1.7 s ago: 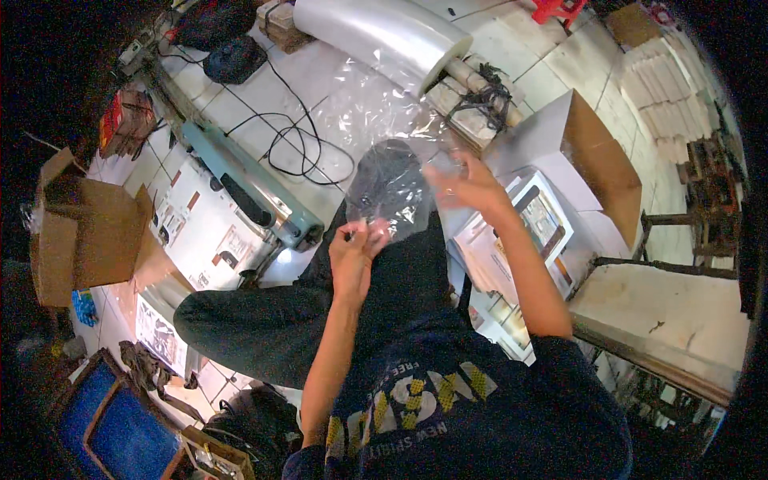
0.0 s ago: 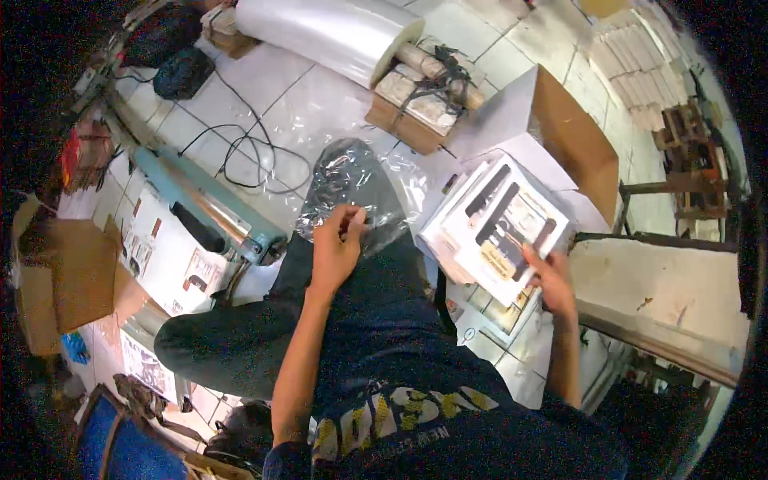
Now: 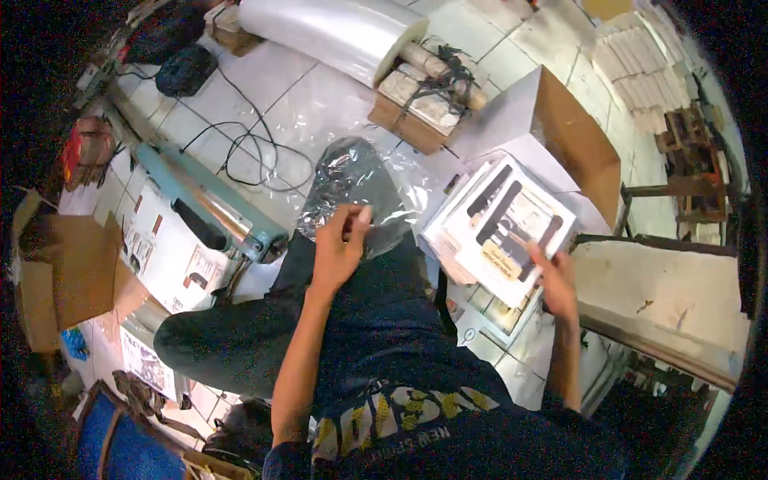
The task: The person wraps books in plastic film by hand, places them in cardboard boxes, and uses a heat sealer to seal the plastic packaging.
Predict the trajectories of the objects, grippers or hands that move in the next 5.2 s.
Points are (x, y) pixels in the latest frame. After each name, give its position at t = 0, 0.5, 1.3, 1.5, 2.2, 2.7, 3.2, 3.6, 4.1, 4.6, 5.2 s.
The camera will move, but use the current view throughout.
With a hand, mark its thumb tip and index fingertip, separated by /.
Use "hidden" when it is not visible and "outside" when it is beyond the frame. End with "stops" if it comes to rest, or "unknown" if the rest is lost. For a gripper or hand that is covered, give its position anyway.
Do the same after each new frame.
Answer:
clear plastic sleeve: (360, 192) (346, 182) (327, 177) (322, 188) (312, 194) (328, 190) (341, 201) (343, 194) (336, 220) (349, 226) (351, 224)
white paperback book: (509, 228) (417, 292) (405, 291) (403, 280) (384, 238) (365, 234) (357, 244) (346, 231) (338, 228) (339, 216) (339, 210)
white paperback book: hidden (500, 213) (500, 213) (500, 213) (500, 213) (500, 213) (500, 213) (500, 213) (500, 213) (505, 222) (402, 329)
left hand: (374, 217)/(368, 211) (362, 244)/(356, 235) (333, 231)/(325, 224) (339, 261)/(324, 236) (310, 273)/(309, 270) (310, 238)/(298, 238) (362, 293)/(314, 240) (348, 282)/(294, 246) (328, 281)/(294, 262) (333, 275)/(331, 262) (334, 274)/(335, 253)
right hand: (536, 243)/(533, 237) (445, 286)/(438, 267) (428, 283)/(423, 265) (431, 270)/(425, 254) (414, 239)/(408, 226) (392, 307)/(393, 301) (395, 281)/(385, 188) (398, 252)/(414, 178) (413, 225)/(405, 211) (514, 225)/(513, 227) (418, 326)/(415, 295)

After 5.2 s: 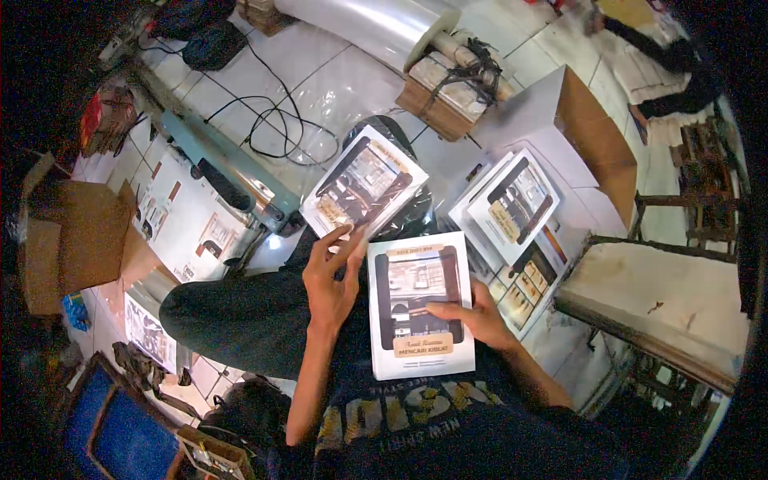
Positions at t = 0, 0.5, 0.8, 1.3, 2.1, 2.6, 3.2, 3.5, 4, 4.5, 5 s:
clear plastic sleeve: (377, 198) (371, 213) (380, 214) (385, 209) (389, 213) (376, 223) (392, 232) (392, 239) (424, 209) (426, 202) (417, 215)
white paperback book: (365, 184) (360, 188) (360, 188) (363, 183) (360, 183) (349, 194) (352, 197) (343, 213) (373, 204) (387, 201) (385, 204)
white paperback book: (421, 306) (434, 257) (423, 253) (420, 249) (421, 244) (417, 243) (421, 252) (417, 247) (470, 206) (468, 196) (461, 219)
left hand: (356, 247)/(359, 226) (351, 277)/(345, 274) (357, 282)/(354, 280) (377, 279)/(342, 263) (429, 307)/(356, 265) (420, 308)/(359, 275) (419, 342)/(413, 325) (454, 358)/(462, 344) (250, 261)/(235, 252) (158, 348)/(169, 325) (153, 341)/(157, 323)
right hand: (437, 305)/(435, 275) (450, 263)/(460, 246) (440, 262)/(453, 241) (446, 196)/(450, 170) (454, 190)/(452, 174) (479, 251)/(463, 196) (507, 224)/(512, 213) (497, 248)/(466, 251) (491, 213)/(491, 201) (494, 206)/(507, 190) (477, 235)/(479, 222)

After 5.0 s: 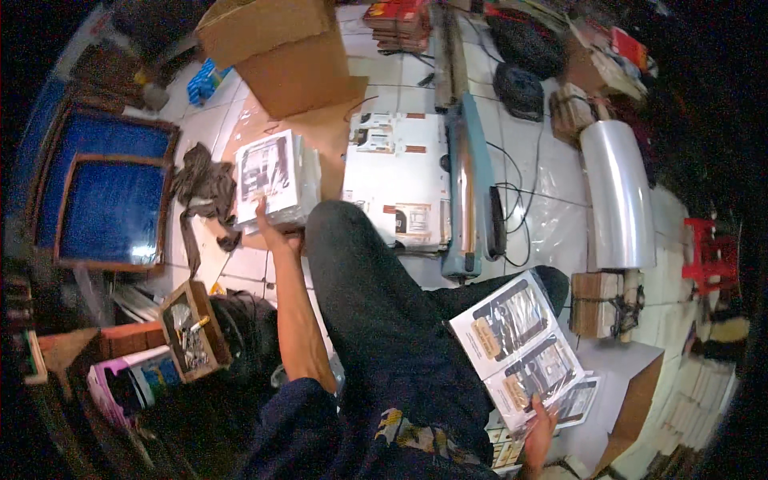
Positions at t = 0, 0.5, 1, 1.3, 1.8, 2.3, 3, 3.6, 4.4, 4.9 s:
clear plastic sleeve: (518, 350) (517, 352) (596, 418) (596, 418) (596, 418) (521, 347) (557, 348) (267, 181) (310, 187) (310, 187)
white paperback book: (504, 322) (488, 310) (528, 331) (528, 331) (528, 331) (500, 306) (525, 320) (231, 187) (293, 194) (293, 194)
white paperback book: (534, 378) (515, 372) (546, 384) (546, 384) (546, 384) (509, 355) (589, 373) (292, 171) (322, 182) (322, 182)
stack of plastic-wrapped books: (274, 180) (278, 174) (349, 144) (567, 405) (531, 465) (539, 459) stops
left hand: (257, 198)/(270, 189) (289, 185)/(281, 180) (391, 262)/(388, 236) (487, 419)/(496, 396) (501, 476)/(524, 441) (475, 283)/(460, 277) (487, 330)/(477, 320) (221, 190)/(228, 202) (311, 156)/(307, 137) outside
right hand: (535, 396)/(539, 389) (517, 396)/(502, 404) (478, 405)/(575, 325) (576, 455)/(576, 419) outside/(535, 469) (542, 451)/(535, 456) (591, 401)/(606, 388) (309, 168)/(316, 157) (478, 315)/(480, 309) (652, 384)/(649, 383)

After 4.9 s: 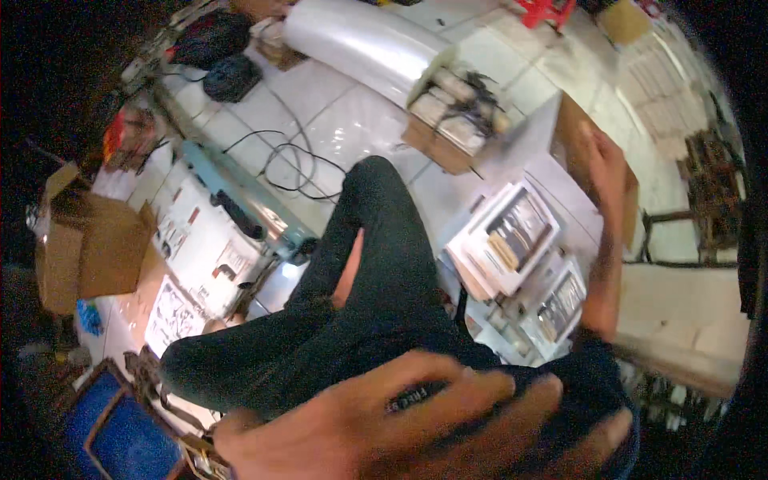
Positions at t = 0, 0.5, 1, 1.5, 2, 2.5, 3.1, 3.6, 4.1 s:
stack of white books: (502, 240) (499, 241) (498, 240) (509, 244) (453, 176) (326, 111) (285, 131) stops
white cardboard box: (570, 168) (570, 168) (570, 168) (570, 168) (570, 168) (570, 168) (570, 168) (555, 187) (549, 201)
white paperback book: (514, 232) (512, 234) (511, 234) (517, 239) (465, 171) (325, 94) (277, 113) stops
left hand: (476, 460)/(539, 414) (455, 213)/(448, 201) (489, 215)/(480, 224) (497, 227)/(468, 212) (417, 156)/(390, 137) (260, 138)/(263, 134) (354, 229)/(319, 193) (349, 241)/(334, 218) (340, 257)/(312, 239)
right hand: (579, 127)/(578, 129) (522, 232)/(533, 232) (554, 255)/(535, 238) (530, 259)/(517, 245) (517, 201)/(501, 191) (320, 100)/(311, 107) (526, 135)/(557, 128) (555, 241)/(562, 232) (574, 158)/(576, 155)

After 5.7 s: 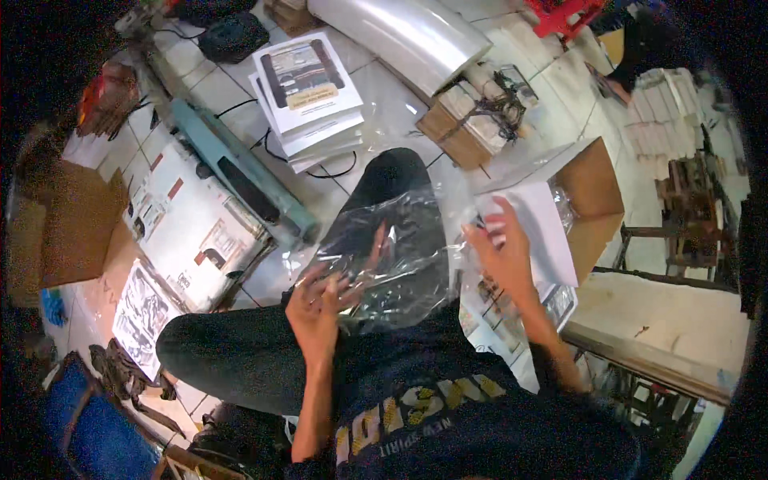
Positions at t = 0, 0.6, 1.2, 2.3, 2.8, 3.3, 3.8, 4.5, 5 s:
clear plastic sleeve: (384, 262) (357, 280) (169, 249) (177, 227) (177, 232) (177, 218) (184, 220) (173, 241) (174, 248)
white paperback book: (305, 79) (305, 79) (305, 79) (305, 79) (346, 62) outside outside (265, 292) (253, 251)
left hand: (334, 277)/(322, 262) (247, 289)/(253, 291) (237, 293)/(202, 267) (195, 284)/(180, 266) (208, 272)/(198, 249) (201, 244)/(200, 245) (185, 232)/(185, 246) (210, 285)/(198, 270) (213, 313)/(204, 313)
right hand: (456, 238)/(484, 201) (462, 249)/(460, 249) (232, 273)/(240, 265) (336, 95)/(356, 88) (356, 51)/(373, 41) unknown

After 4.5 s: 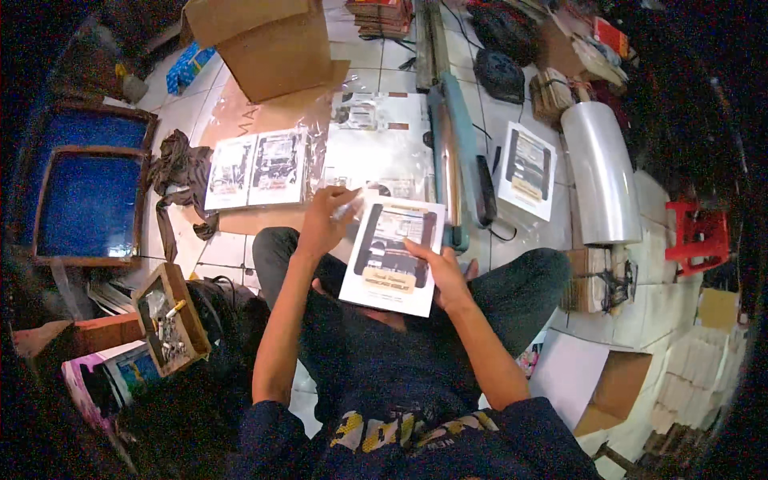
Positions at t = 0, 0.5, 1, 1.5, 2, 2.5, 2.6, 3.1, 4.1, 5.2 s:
clear plastic sleeve: (374, 150) (370, 154) (377, 155) (379, 168) (380, 162) (391, 160) (389, 162) (398, 154) (382, 164) (386, 176)
white paperback book: (395, 253) (411, 221) (409, 219) (382, 215) (380, 150) (387, 136) (387, 136) (387, 136) (387, 136) (380, 147)
white paperback book: (528, 169) (528, 169) (528, 169) (528, 169) (528, 169) (528, 169) (528, 169) (555, 185) (410, 233) (391, 217)
left hand: (361, 205)/(366, 186) (341, 223)/(335, 215) (343, 222)/(339, 219) (336, 211)/(322, 198) (329, 202)/(327, 198) (335, 193)/(333, 188) (330, 197)/(325, 187) (369, 197)/(372, 183) (341, 225)/(339, 204) (380, 263)/(349, 212)
right hand: (418, 240)/(415, 237) (426, 219)/(426, 211) (423, 216)/(426, 208) (418, 203)/(427, 185) (400, 230)/(418, 216) (289, 435)/(272, 424) (330, 437)/(298, 431) (549, 194)/(566, 193) (417, 240)/(420, 226) (421, 255)/(435, 211)

